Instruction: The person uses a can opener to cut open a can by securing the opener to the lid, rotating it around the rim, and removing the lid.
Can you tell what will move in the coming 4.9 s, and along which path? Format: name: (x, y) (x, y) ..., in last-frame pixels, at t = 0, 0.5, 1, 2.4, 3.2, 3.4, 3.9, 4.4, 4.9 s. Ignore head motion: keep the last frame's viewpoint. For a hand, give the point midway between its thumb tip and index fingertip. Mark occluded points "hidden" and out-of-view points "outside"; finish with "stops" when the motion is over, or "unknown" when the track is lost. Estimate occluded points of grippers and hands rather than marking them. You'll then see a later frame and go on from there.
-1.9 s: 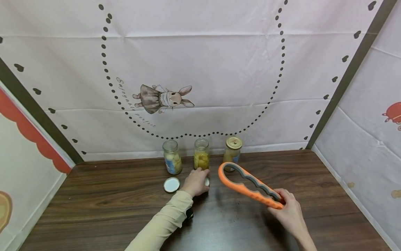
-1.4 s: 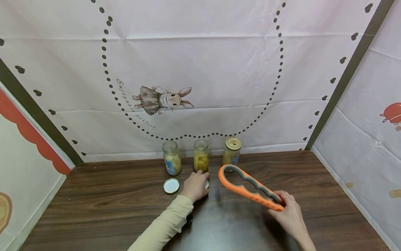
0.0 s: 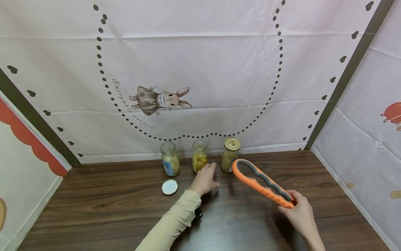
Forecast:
orange and gray jar opener: (262, 183) (265, 182) (268, 182) (270, 187) (270, 176) (267, 175) (250, 174) (229, 176) (221, 176)
glass jar of pale fruit: (229, 158) (229, 158) (230, 156) (228, 163) (225, 171) (224, 175) (220, 182) (218, 188) (218, 192)
gold jar lid with white inside: (232, 144) (232, 144) (233, 144) (229, 152) (227, 161) (226, 164) (221, 169) (220, 174) (221, 177)
left hand: (210, 174) (216, 167) (222, 159) (222, 165) (221, 173) (220, 176) (217, 182) (215, 187) (215, 188)
right hand: (272, 199) (275, 199) (277, 200) (279, 205) (278, 193) (274, 191) (260, 187) (244, 184) (237, 182)

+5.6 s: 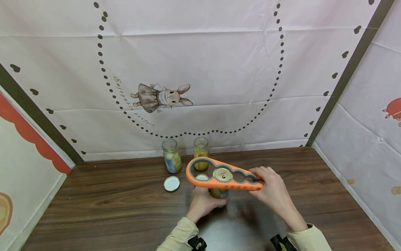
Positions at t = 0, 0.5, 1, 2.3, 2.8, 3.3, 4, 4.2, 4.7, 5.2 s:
orange and gray jar opener: (224, 175) (222, 178) (220, 179) (219, 192) (221, 199) (227, 187) (242, 174) (248, 171) (262, 167) (266, 170)
glass jar of pale fruit: (220, 190) (219, 193) (217, 195) (219, 204) hidden hidden (216, 201) (217, 196) (220, 182) (221, 172)
gold jar lid with white inside: (222, 175) (221, 178) (219, 180) (220, 190) (222, 196) (228, 185) (242, 174) (247, 171) (262, 166) (265, 169)
left hand: (217, 188) (216, 190) (216, 194) (224, 197) unknown
right hand: (240, 180) (238, 181) (237, 181) (233, 182) (233, 184) (241, 181) (257, 180) (262, 179) (273, 180) (275, 184)

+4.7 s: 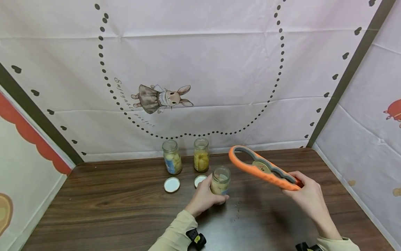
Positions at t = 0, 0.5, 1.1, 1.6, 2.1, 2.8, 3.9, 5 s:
orange and gray jar opener: (263, 168) (267, 171) (268, 170) (269, 170) (269, 171) (266, 176) (255, 183) (228, 193)
glass jar of pale fruit: (220, 183) (222, 173) (224, 162) (227, 153) stops
gold jar lid with white inside: (262, 167) (265, 170) (267, 169) (268, 169) (267, 170) (264, 174) (253, 181) (227, 192)
left hand: (219, 186) (220, 176) (221, 165) (223, 157) (219, 152) (216, 151) (214, 173) (212, 181)
right hand: (274, 182) (276, 185) (276, 186) (278, 187) (277, 188) (273, 192) (265, 197) (243, 198)

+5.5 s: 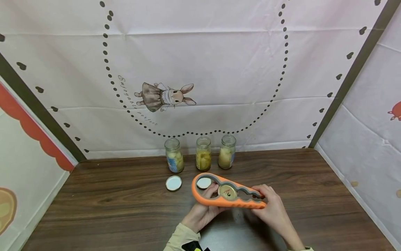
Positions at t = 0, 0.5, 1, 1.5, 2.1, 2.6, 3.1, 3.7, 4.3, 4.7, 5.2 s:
orange and gray jar opener: (227, 192) (231, 189) (246, 183) (259, 181) (265, 181) (271, 181) (277, 180) (278, 180) (276, 182) (271, 184) (263, 190)
gold jar lid with white inside: (227, 192) (227, 202) (228, 198) (230, 187) (228, 181) stops
left hand: (218, 181) (219, 185) (221, 188) (224, 186) (224, 182) (224, 181) (225, 182) (226, 181) (228, 178) (220, 175) (206, 180)
right hand: (241, 197) (245, 195) (259, 193) (271, 192) (274, 194) (280, 196) (284, 196) (285, 198) (283, 198) (281, 201) (274, 205)

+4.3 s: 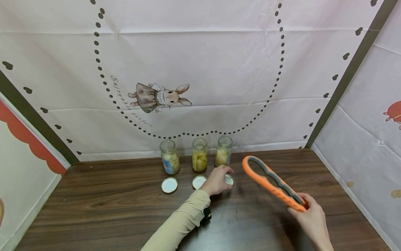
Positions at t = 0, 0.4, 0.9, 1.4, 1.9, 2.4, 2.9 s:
orange and gray jar opener: (273, 183) (268, 185) (260, 192) (244, 203) (231, 211) (215, 216) (205, 217)
left hand: (224, 180) (217, 176) (203, 182) (182, 187) (172, 192) (166, 195) (161, 196)
right hand: (280, 200) (278, 202) (271, 206) (258, 211) (246, 215) (229, 215) (222, 214)

